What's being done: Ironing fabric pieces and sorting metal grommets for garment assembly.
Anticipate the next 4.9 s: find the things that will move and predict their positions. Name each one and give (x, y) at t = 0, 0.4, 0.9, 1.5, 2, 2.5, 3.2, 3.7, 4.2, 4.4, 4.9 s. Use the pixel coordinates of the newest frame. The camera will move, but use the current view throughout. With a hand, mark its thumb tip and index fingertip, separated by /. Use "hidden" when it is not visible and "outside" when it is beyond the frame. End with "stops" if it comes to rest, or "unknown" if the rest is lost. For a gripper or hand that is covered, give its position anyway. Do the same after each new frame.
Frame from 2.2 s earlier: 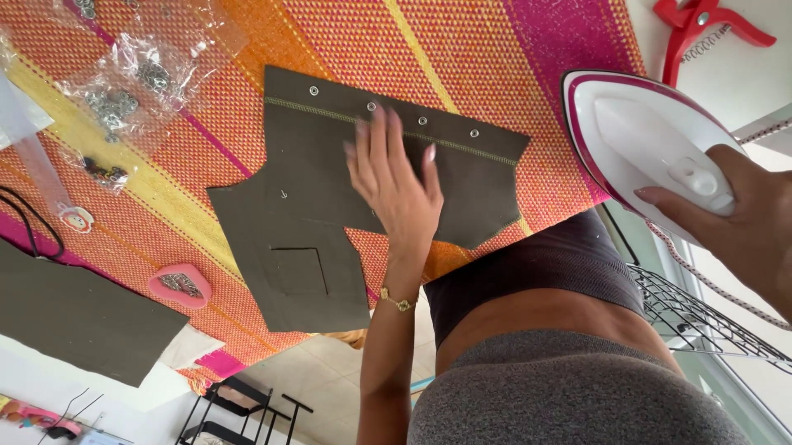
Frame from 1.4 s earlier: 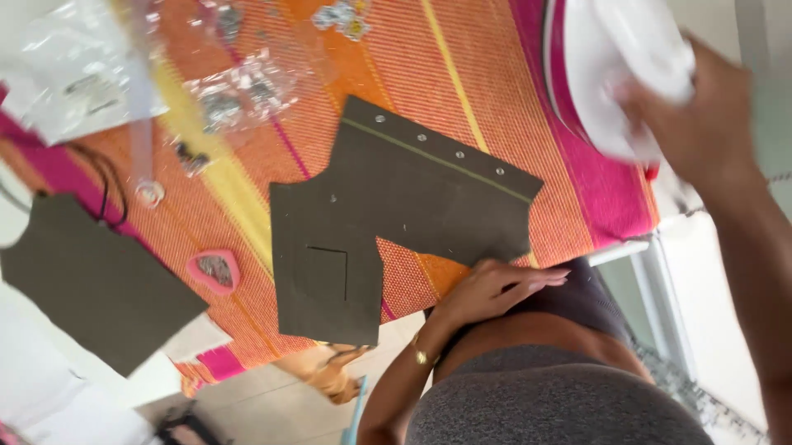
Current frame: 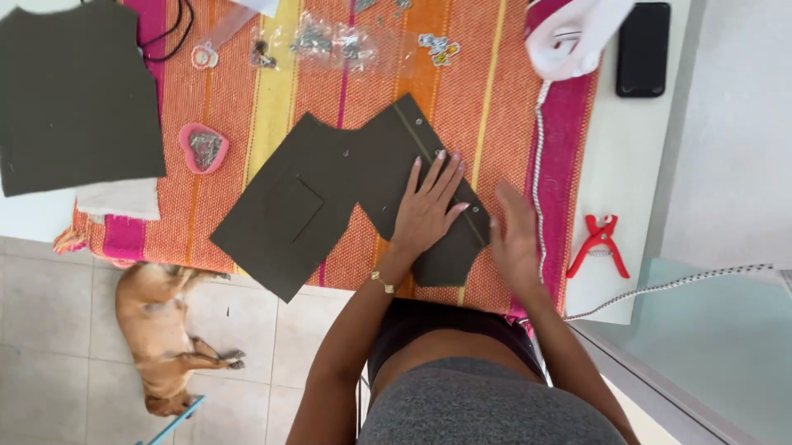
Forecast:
olive fabric panel with grommets: (418, 192) (418, 192) (423, 201) (482, 213) (459, 189) (456, 181) (456, 181) (422, 157) (326, 147) (315, 150) (232, 118)
olive fabric panel with pocket, no grommets: (291, 208) (291, 208) (291, 208) (291, 208) (291, 208) (304, 206) (325, 191) (246, 186) (161, 220) (166, 222) (97, 233)
left hand: (471, 204)/(465, 163) (431, 143)/(405, 106) (405, 115)/(387, 92) (390, 282)/(384, 276) (298, 253)/(294, 239) (269, 184)/(251, 166) (284, 146)/(284, 144) (178, 159)/(179, 158) (66, 215)/(58, 213) (76, 210)/(70, 208) outside
right hand: (495, 215)/(498, 187) (485, 235)/(503, 211) (484, 225)/(492, 217) (473, 104)/(468, 99) (417, 154)/(424, 120) (377, 206)/(386, 183) (471, 225)/(491, 213) (404, 182)/(420, 145) (385, 186)/(409, 164) (363, 186)/(385, 181) (300, 192)/(303, 189)

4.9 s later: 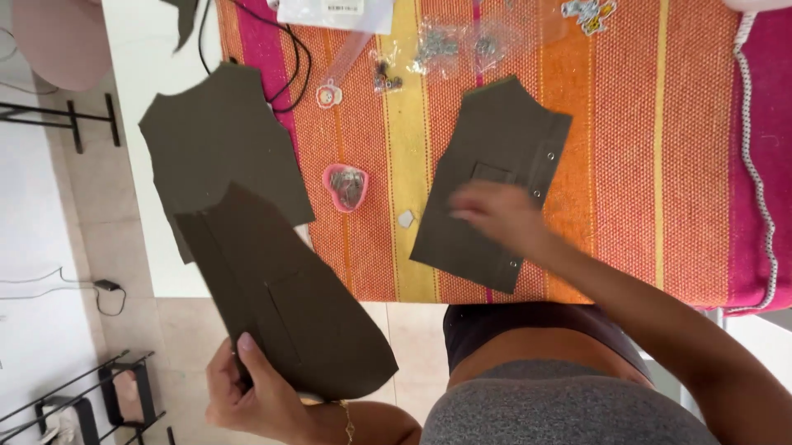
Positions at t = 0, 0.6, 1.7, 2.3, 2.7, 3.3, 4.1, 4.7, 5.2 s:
olive fabric panel with pocket, no grommets: (282, 297) (335, 316) (466, 275) (561, 238) stops
small white tailor's chalk: (406, 219) (346, 150) (357, 141) stops
clear bag of metal fasteners: (489, 47) (489, 47) (489, 47) (489, 47) (489, 47) (488, 41) outside (465, 30) (489, 12)
left hand: (239, 338)/(237, 341) (294, 350)/(290, 343) (466, 316)/(465, 304) (457, 153)/(441, 131) (460, 134)/(451, 130) (490, 62)/(472, 24) (434, 5)/outside (441, 6)/outside outside
right hand: (458, 221)/(459, 217) (363, 154)/(361, 136) (494, 260)/(472, 260) (671, 214)/(692, 201) (590, 103)/(608, 71) (537, 19)/outside (514, 27)/(506, 9) outside (530, 6)/(521, 4)

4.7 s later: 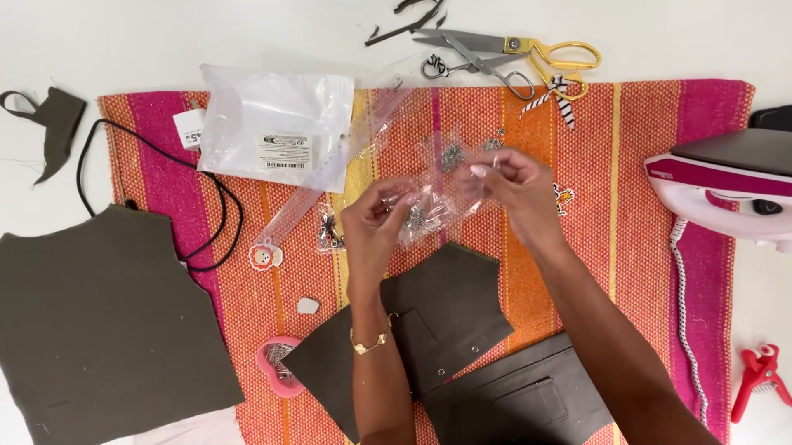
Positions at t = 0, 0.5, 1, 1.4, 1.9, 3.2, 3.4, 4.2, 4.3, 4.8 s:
olive fabric panel with grommets: (408, 334) (408, 334) (408, 334) (408, 334) (408, 334) (416, 293) stops
olive fabric panel with pocket, no grommets: (526, 398) (526, 398) (526, 398) (526, 398) (526, 398) (526, 398) (527, 402) (486, 430) (483, 428) (471, 390)
clear bag of metal fasteners: (433, 204) (457, 183) (448, 181) (384, 180) (365, 171) stops
left hand: (413, 198)/(406, 173) (465, 201)/(446, 166) (446, 193)/(423, 162) (378, 186)/(344, 166) (341, 194)/(311, 169) (414, 378)/(388, 353) (451, 412)/(432, 390) (378, 422)/(347, 404) (374, 421)/(345, 403) (370, 416)/(345, 405)
right hand: (478, 169)/(475, 154) (501, 186)/(492, 182) (499, 192)/(473, 193) (516, 191)/(501, 180) (533, 216)/(523, 215) (525, 332)/(535, 292) (577, 336)/(605, 313) (505, 201)/(511, 199) (498, 187)/(501, 181) (438, 151)/(448, 134)

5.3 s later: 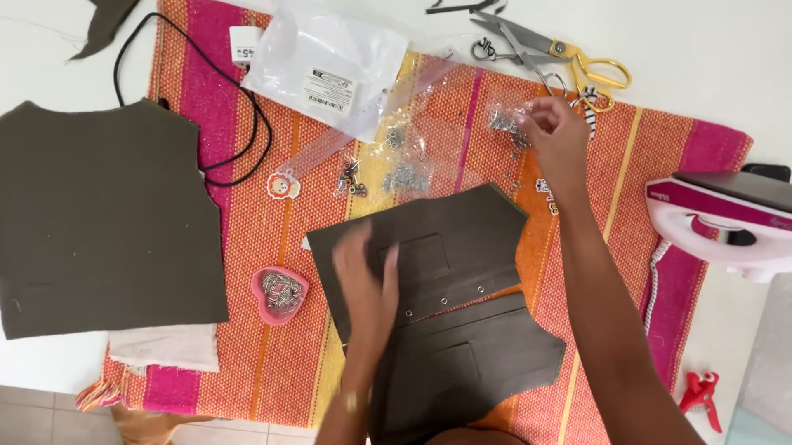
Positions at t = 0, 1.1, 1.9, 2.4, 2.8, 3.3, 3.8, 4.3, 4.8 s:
clear bag of metal fasteners: (397, 133) (463, 95) (366, 87) stops
empty clear plastic bag: hidden hidden (419, 86) (419, 86) (432, 73) (434, 68) (429, 111) (493, 176) (574, 257)
left hand: (394, 250)/(368, 229) (366, 139)/(361, 115) (360, 148)/(342, 95) (393, 146)/(382, 105) (387, 148)/(372, 95) (406, 144)/(401, 104) (409, 135)/(419, 117) (464, 200)/(476, 185) (563, 259)/(568, 259)
right hand: (512, 121)/(521, 111) (515, 80)/(518, 71) (401, 120)/(423, 63) (419, 119)/(411, 110) (462, 83)/(469, 75) (478, 70)/(476, 60) (535, 77)/(546, 76) (528, 177)/(531, 166) (596, 267)/(607, 255)

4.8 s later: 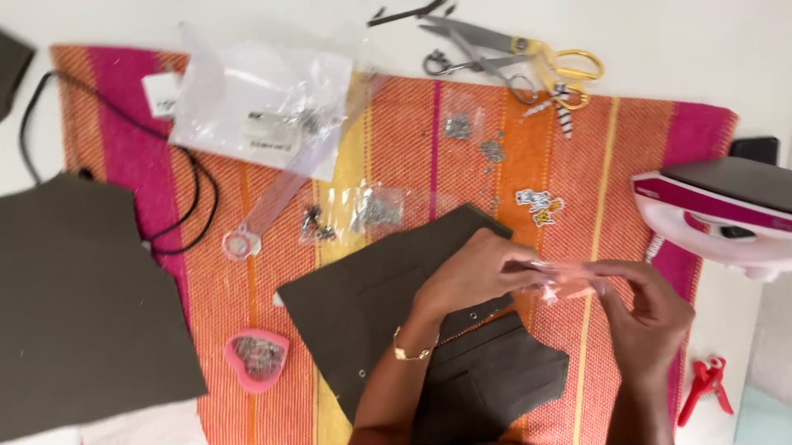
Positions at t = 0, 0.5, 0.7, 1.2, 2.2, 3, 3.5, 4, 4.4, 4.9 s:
empty clear plastic bag: (563, 279) (563, 261) (562, 259) (593, 284) (599, 282) (604, 279) (575, 327) (570, 325) (560, 316) (552, 298)
left hand: (552, 281)/(557, 275) (547, 271)/(542, 267) (546, 268)/(544, 265) (562, 284)/(577, 284) (581, 299)/(577, 288) (586, 297)/(579, 286) (573, 343)/(611, 290) (562, 343)/(603, 295) (548, 329)/(574, 305) (540, 314)/(560, 283)
right hand: (588, 279)/(599, 265) (584, 265)/(598, 265) (586, 262)/(614, 249) (604, 298)/(623, 288) (617, 283)/(633, 280) (618, 297)/(624, 280) (606, 345)/(567, 314) (578, 348)/(548, 323) (599, 339)/(572, 300) (516, 177)/(523, 154)

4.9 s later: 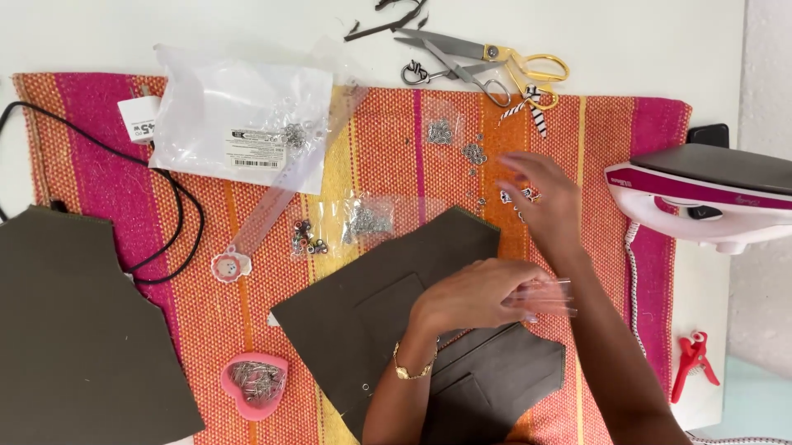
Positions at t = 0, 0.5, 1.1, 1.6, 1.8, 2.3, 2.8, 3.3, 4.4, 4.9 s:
clear bag of silver grommets: (370, 220) (370, 220) (370, 220) (370, 220) (377, 218) (403, 200) (397, 194) (374, 202) (391, 215) (406, 208)
empty clear plastic bag: (544, 298) (539, 244) (392, 169) (386, 134) stops
left hand: (534, 315)/(550, 282) (537, 271)/(540, 222) (368, 192)/(345, 160) (350, 226)/(330, 211) (374, 233)/(343, 211) (312, 202)/(271, 181) (398, 207)/(383, 177) (352, 200)/(345, 185) (368, 203)/(370, 197) (315, 204)/(317, 175)
right hand: (498, 184)/(502, 162) (479, 163)/(488, 159) (491, 169)/(496, 157) (443, 222)/(447, 205) (420, 217)/(430, 192) (434, 188)/(444, 180) (460, 173)/(455, 173) (431, 173)/(409, 180) (413, 173)/(384, 179) (425, 168)/(400, 176)

